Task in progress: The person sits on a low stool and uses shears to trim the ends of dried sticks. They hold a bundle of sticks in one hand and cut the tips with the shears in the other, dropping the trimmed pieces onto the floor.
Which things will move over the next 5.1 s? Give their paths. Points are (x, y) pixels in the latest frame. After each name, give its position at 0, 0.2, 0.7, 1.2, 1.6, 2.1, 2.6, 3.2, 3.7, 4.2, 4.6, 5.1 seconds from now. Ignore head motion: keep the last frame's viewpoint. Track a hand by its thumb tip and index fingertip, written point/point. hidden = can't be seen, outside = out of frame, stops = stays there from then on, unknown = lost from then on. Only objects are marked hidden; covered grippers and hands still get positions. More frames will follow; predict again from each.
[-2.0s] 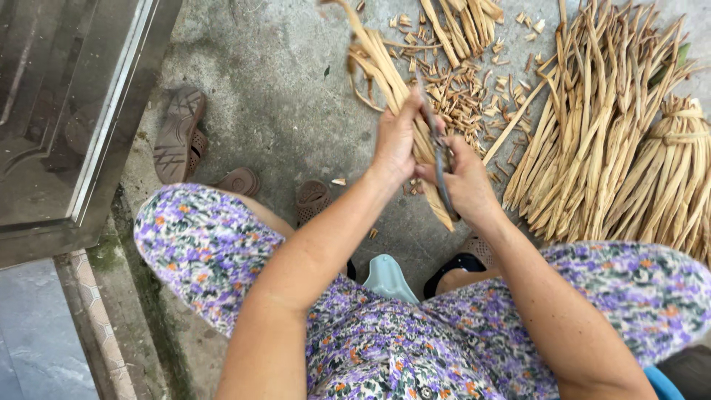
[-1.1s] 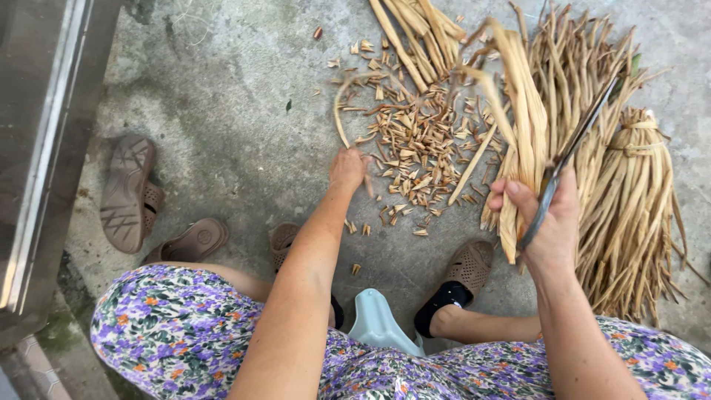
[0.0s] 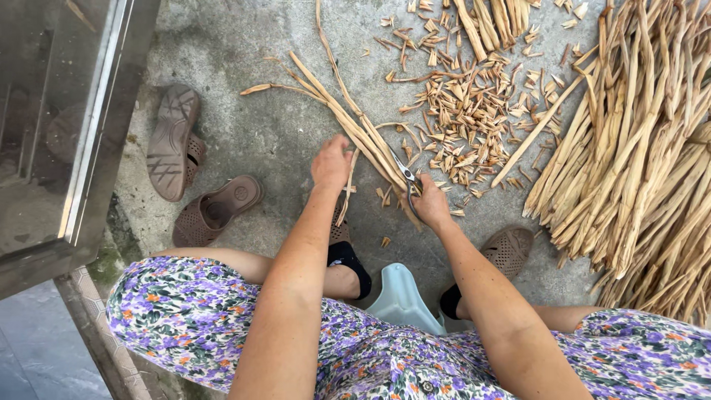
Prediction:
metal shears: (409, 178) (422, 177) (418, 144) (404, 136) (462, 114) (495, 164) (604, 167) (685, 152) (506, 159) (510, 192) (637, 127) (630, 130)
small bundle of dried sticks: (361, 136) (359, 140) (362, 141) (357, 138) (353, 137) (351, 138) (367, 150) stops
thin curved dried stick: (353, 161) (381, 126) (357, 165) stops
bundle of long dried sticks: hidden hidden hidden hidden hidden hidden (594, 180) (636, 173) (500, 109) (439, 52) (432, 58) (425, 79)
left hand: (359, 147)/(353, 132) (390, 157)/(383, 129) (388, 161)/(379, 132) (387, 163)/(378, 135) (383, 161)/(372, 134) (376, 151)/(373, 138) (399, 103)/(395, 85) (436, 115)/(441, 104) (536, 56)/(554, 65) (480, 27)/(480, 31) (471, 71)/(471, 46) (454, 100)/(457, 68)
right hand: (391, 183)/(410, 164) (401, 178)/(422, 164) (410, 151)/(431, 133) (411, 144)/(422, 120) (448, 127)/(473, 106) (486, 154)/(509, 145) (571, 170)/(630, 168) (647, 152)/(675, 151) (468, 177)/(498, 152) (484, 206)/(499, 168) (576, 167)/(655, 98) (578, 168)/(632, 117)

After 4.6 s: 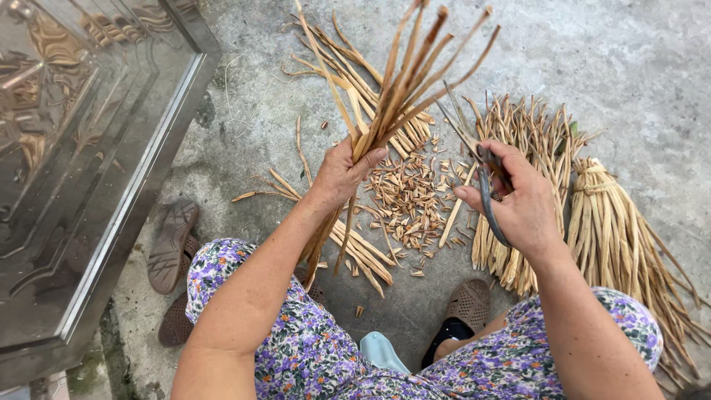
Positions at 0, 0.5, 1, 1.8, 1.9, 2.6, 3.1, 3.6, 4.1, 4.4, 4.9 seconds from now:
metal shears: (481, 164) (483, 168) (486, 169) (486, 170) (499, 165) (479, 181) (508, 165) (511, 159) (444, 184) (430, 172) (400, 214)
bundle of long dried sticks: (358, 150) (355, 162) (348, 169) (338, 167) (338, 168) (344, 174) (337, 170) (336, 181) (316, 192) (324, 208) (291, 181)
left hand: (383, 153)/(382, 141) (377, 172)/(376, 154) (366, 179)/(365, 158) (357, 175)/(357, 149) (357, 176)/(357, 148) (361, 184)/(368, 156) (353, 180)/(358, 150) (352, 193)/(360, 164) (317, 206)/(344, 202) (314, 225)/(352, 218) (278, 183)/(323, 170)
right hand: (457, 195)/(485, 148) (462, 197)/(483, 162) (461, 197)/(479, 168) (463, 191)/(476, 178) (470, 189)/(484, 172) (462, 205)/(465, 190) (480, 182)/(492, 170) (487, 176)/(495, 166) (444, 204)/(433, 193) (427, 184)/(417, 183) (409, 217)/(389, 225)

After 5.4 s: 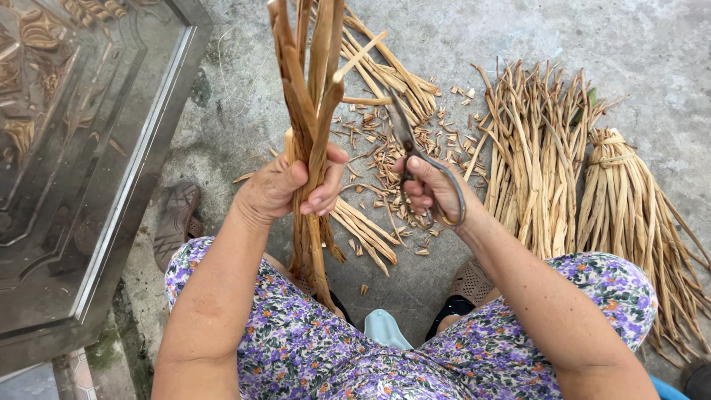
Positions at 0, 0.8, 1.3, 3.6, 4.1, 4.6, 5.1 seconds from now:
metal shears: (410, 148) (395, 156) (484, 113) hidden (566, 191) (566, 174) (536, 181)
bundle of long dried sticks: (309, 167) (364, 147) (446, 142) (321, 189) stops
left hand: (294, 167)/(345, 157) (326, 66)/(344, 81) (460, 202)/(453, 152) (364, 197)/(337, 186) (356, 169)/(360, 156) (307, 158)/(308, 151) (337, 158)/(339, 150)
right hand: (413, 158)/(397, 171) (369, 199)/(387, 158) (430, 121)/(461, 94) unknown

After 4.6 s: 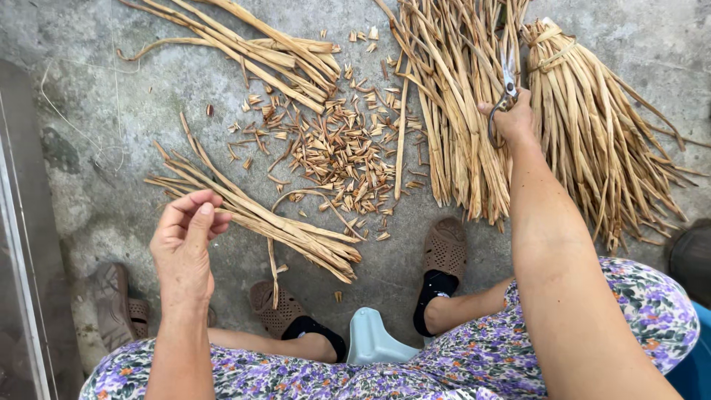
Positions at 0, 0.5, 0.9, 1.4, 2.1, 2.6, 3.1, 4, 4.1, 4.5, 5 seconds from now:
metal shears: (510, 89) (482, 107) (538, 79) (470, 60) (375, 97) (385, 107) (355, 197) (360, 186) (355, 190) (367, 191) (358, 186)
thick bundle of dried sticks: (492, 111) (490, 109) (523, 104) (462, 137) (370, 153) (372, 174) (314, 174) (218, 205) (228, 205) (231, 203) (236, 204)
left hand: (209, 208)/(208, 198) (242, 195)/(242, 183) (269, 188)/(270, 177) (394, 194)/(391, 152) (343, 148)/(356, 112) (413, 206)/(386, 142) (305, 154)/(303, 107) (217, 181)/(235, 170) (229, 181)/(247, 171) (222, 178)/(261, 174) (234, 182)/(262, 172)
right hand: (473, 103)/(514, 87) (474, 129)/(496, 95) (511, 85)/(515, 81) (444, 111)/(439, 95) (352, 136)/(361, 90) (356, 141)/(370, 109) (338, 228)/(342, 192) (358, 225)/(353, 176) (351, 229)/(348, 181) (353, 229)/(353, 185) (352, 222)/(350, 186)

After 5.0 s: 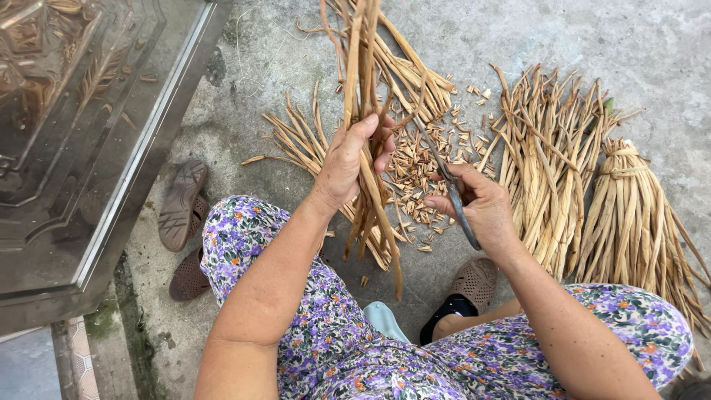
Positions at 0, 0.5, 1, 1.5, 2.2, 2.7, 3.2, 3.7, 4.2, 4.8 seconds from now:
metal shears: (447, 178) (437, 182) (451, 171) (456, 173) (513, 145) (510, 150) (513, 142) (526, 152) (491, 159) (496, 164)
thick bundle of dried sticks: (362, 139) (363, 141) (364, 134) (366, 134) (372, 146) (370, 148) (372, 153) (365, 146) (373, 151) (374, 160)
left hand: (375, 120)/(391, 127) (388, 131)/(389, 125) (385, 126)/(390, 139) (389, 129)/(396, 139) (389, 146)/(399, 144) (387, 150)/(397, 150) (395, 156)/(394, 154) (379, 145)/(392, 146) (388, 156)/(379, 170) (383, 161)/(389, 174)
right hand: (428, 203)/(436, 177) (419, 211)/(434, 178) (432, 200)/(449, 165) (436, 197)/(444, 175) (480, 172)/(501, 143) (480, 172)/(494, 152) (481, 175)/(499, 149) (487, 175)/(506, 152) (467, 186)/(493, 156) (472, 191)/(482, 164)

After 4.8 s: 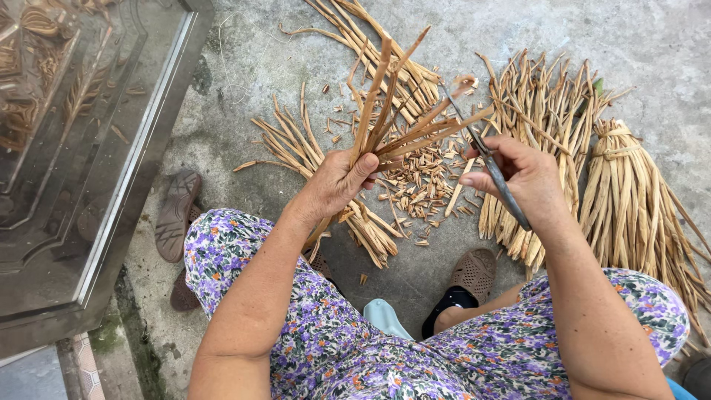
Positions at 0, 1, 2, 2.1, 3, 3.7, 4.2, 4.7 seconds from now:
metal shears: (484, 153) (452, 176) (464, 172) (469, 172) (488, 139) (416, 153) (534, 105) (538, 129)
thick bundle of dried sticks: (362, 158) (366, 156) (376, 168) (377, 167) (397, 194) (384, 145) (465, 156) (325, 159)
left hand: (371, 158)/(379, 170) (386, 162)/(382, 147) (396, 178)/(398, 148) (396, 179)/(399, 148) (410, 209)/(429, 188) (382, 126)/(400, 109) (462, 231)/(448, 188) (347, 159)/(344, 155)
right hand: (462, 181)/(471, 153) (441, 207)/(458, 173) (448, 205)/(463, 177) (454, 198)/(466, 178) (469, 174)/(468, 157) (384, 196)/(401, 169) (470, 110)/(487, 98) (512, 115)/(516, 113)

